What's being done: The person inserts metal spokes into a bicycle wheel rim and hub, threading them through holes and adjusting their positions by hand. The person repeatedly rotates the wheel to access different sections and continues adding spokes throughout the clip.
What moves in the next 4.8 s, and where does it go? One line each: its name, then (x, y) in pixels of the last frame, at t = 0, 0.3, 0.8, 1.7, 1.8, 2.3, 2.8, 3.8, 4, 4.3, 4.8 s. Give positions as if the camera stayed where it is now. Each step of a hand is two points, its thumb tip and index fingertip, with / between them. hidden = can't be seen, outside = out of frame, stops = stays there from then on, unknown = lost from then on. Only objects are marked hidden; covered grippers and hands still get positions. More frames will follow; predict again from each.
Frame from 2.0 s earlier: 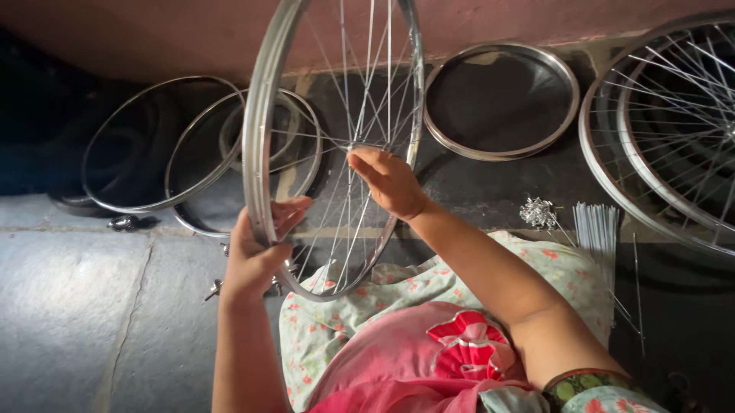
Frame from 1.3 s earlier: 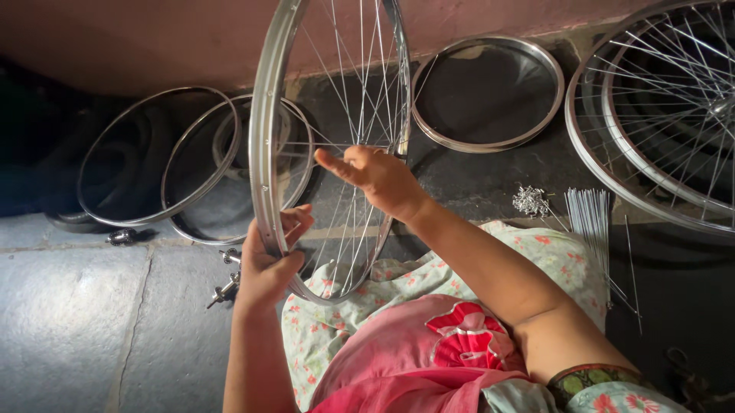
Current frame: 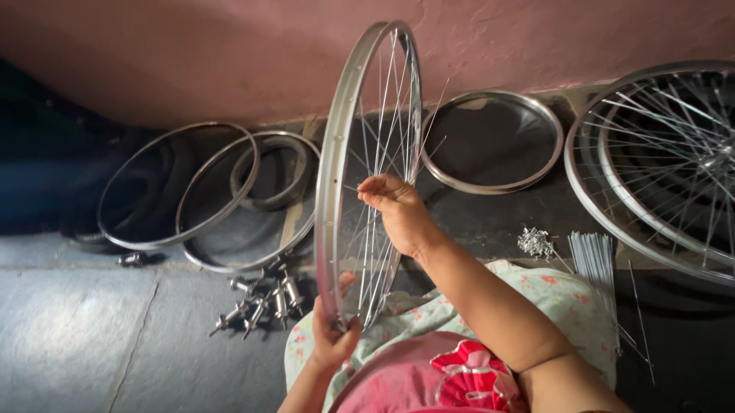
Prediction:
partly laced silver bicycle wheel: (370, 181) (348, 209) (355, 218) (387, 240) (383, 238) (379, 234) (386, 232) (393, 210) (405, 207) (416, 188) (429, 183)
left hand: (353, 319)/(339, 276) (332, 270)/(309, 221) (343, 316)/(334, 287) (369, 311)/(357, 298) (364, 313)/(352, 297) (362, 306)/(355, 291) (369, 309)/(360, 290) (382, 291)/(379, 268) (392, 281)/(389, 254) (400, 265)/(399, 233) (473, 228)/(459, 196)
right hand: (366, 196)/(364, 191) (343, 227)/(342, 220) (480, 230)/(478, 222) (532, 279)/(539, 279) (534, 280)/(540, 280) (542, 278)/(545, 279) (538, 263)/(535, 261) (539, 242)/(539, 239) (546, 239)/(546, 236) (545, 211)/(542, 208) (477, 288)/(472, 288)

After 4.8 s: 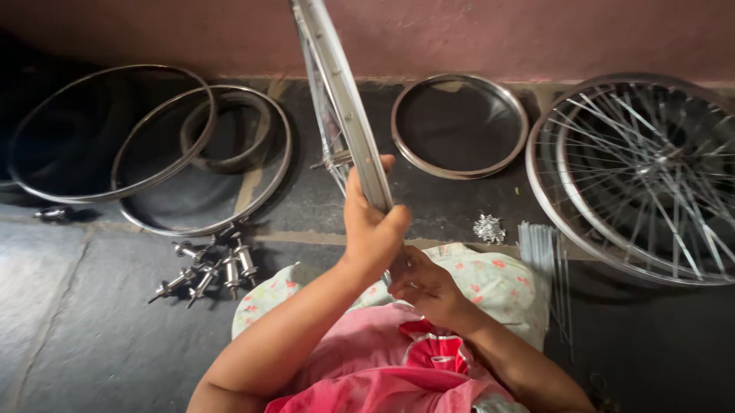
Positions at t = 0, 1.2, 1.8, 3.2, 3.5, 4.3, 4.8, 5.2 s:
partly laced silver bicycle wheel: (348, 143) (345, 167) (332, 155) (315, 107) (307, 82) (290, 50) (292, 44) (294, 50)
small silver spoke nipple: hidden hidden (471, 259) (446, 199) (448, 183) hidden hidden hidden
left hand: (399, 210)/(385, 165) (402, 239)/(410, 242) (405, 232)/(412, 228) (425, 192)/(438, 187) (425, 185)/(443, 175) (446, 197)/(469, 176) (440, 204)/(470, 195) (440, 211)/(464, 200)
right hand: (400, 291)/(394, 290) (435, 336)/(431, 330) (471, 261)/(481, 243) (456, 196)/(458, 181) (454, 211)/(453, 192) (529, 227)/(500, 197) (532, 247)/(503, 201) (531, 299)/(660, 242)

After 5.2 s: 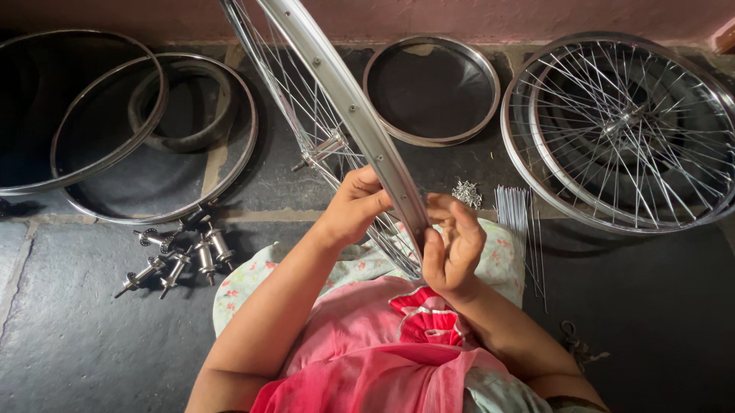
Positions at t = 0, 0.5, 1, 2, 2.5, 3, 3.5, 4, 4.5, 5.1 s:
partly laced silver bicycle wheel: (328, 131) (330, 121) (329, 122) (323, 114) (323, 119) (321, 118) (319, 115) (301, 114) (238, 132) (289, 157)
left hand: (393, 196)/(404, 190) (392, 191)/(405, 175) (380, 156)/(375, 152) (346, 119)/(344, 103) (346, 113)/(356, 103) (312, 87)/(302, 73) (309, 71)/(314, 66) (314, 154)/(254, 88) (195, 225)/(150, 131) (237, 299)/(213, 206)
right hand: (432, 230)/(459, 203) (434, 234)/(449, 210) (437, 236)/(450, 212) (434, 247)/(443, 224) (433, 252)/(439, 229) (433, 253)/(444, 229) (431, 256)/(439, 231) (395, 257)/(410, 226) (348, 255)/(344, 226) (354, 275)/(344, 256)

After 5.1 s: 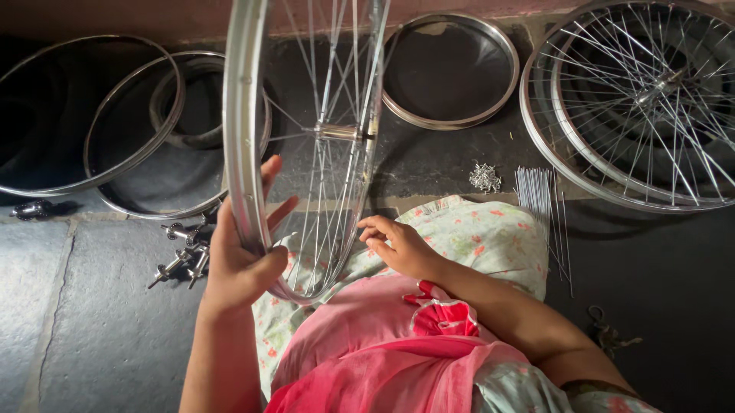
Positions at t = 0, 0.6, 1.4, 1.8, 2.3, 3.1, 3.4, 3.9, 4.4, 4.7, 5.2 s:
partly laced silver bicycle wheel: (312, 131) (339, 121) (312, 124) (328, 123) (337, 136) (354, 124) (359, 124) (352, 132) (354, 143) (328, 146) (274, 128)
left hand: (276, 249)/(255, 172) (285, 226)/(272, 155) (251, 237)/(224, 163) (270, 245)/(252, 166) (283, 259)/(266, 179) (305, 256)/(297, 188) (311, 253)/(304, 188) (327, 273)/(298, 231) (323, 217)/(330, 166) (309, 265)/(306, 212) (276, 284)/(263, 219)
right hand: (371, 242)/(362, 226) (412, 141)/(424, 112) (356, 91)/(371, 49) (323, 166)/(288, 153) (336, 172)/(300, 158) (354, 142)/(364, 136) (355, 143)/(347, 134) (339, 160)/(337, 151) (329, 176)/(329, 163) (322, 212)/(312, 205) (417, 149)/(414, 136)

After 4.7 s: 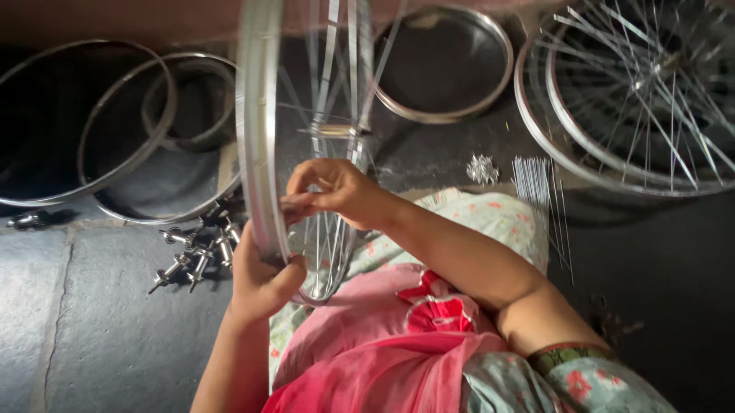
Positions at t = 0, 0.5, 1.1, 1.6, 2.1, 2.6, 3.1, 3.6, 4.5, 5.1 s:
partly laced silver bicycle wheel: (312, 131) (249, 111) (266, 84) (267, 80) (265, 79) (270, 76) (300, 51) (315, 104) (309, 87) (292, 94)
left hand: (297, 261)/(291, 203) (258, 283)/(241, 212) (265, 263)/(251, 185) (265, 260)/(256, 186) (264, 262)/(256, 191) (266, 255)/(262, 180) (364, 136)/(351, 74) (394, 191)/(410, 182) (408, 182)/(415, 177) (405, 179)/(414, 168)
right hand: (309, 204)/(298, 196) (412, 135)/(409, 121) (500, 156)/(499, 157) (513, 148)/(512, 154) (511, 147)/(510, 155) (505, 142)/(508, 138) (414, 253)/(413, 247) (435, 308)/(431, 301) (498, 274)/(499, 260) (434, 190)/(441, 179)

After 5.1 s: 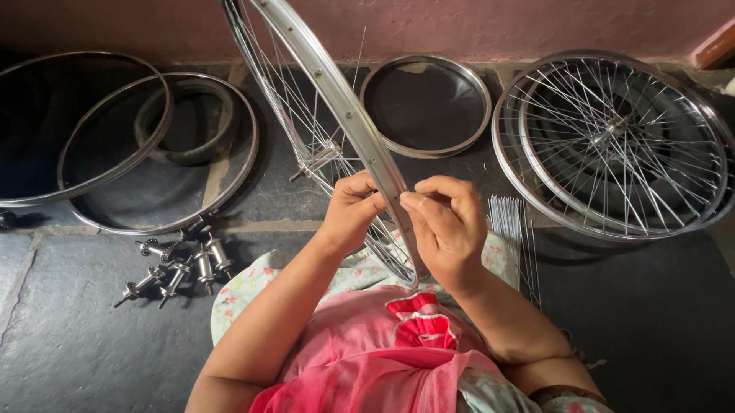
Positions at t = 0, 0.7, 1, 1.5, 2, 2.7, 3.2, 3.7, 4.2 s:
left hand: (388, 196)/(394, 190) (392, 195)/(400, 192) (392, 197)/(398, 195) (395, 197)/(405, 190) (394, 200)/(407, 200) (386, 213)/(395, 208) (380, 218)/(390, 214) (366, 211)/(373, 207) (331, 188)/(337, 195)
right hand: (404, 200)/(408, 193) (409, 201)/(406, 196) (409, 203)/(405, 195) (408, 211)/(403, 207) (414, 217)/(404, 209) (422, 233)/(440, 207) (410, 241)/(430, 214) (406, 227)/(386, 200) (345, 253)/(335, 220)

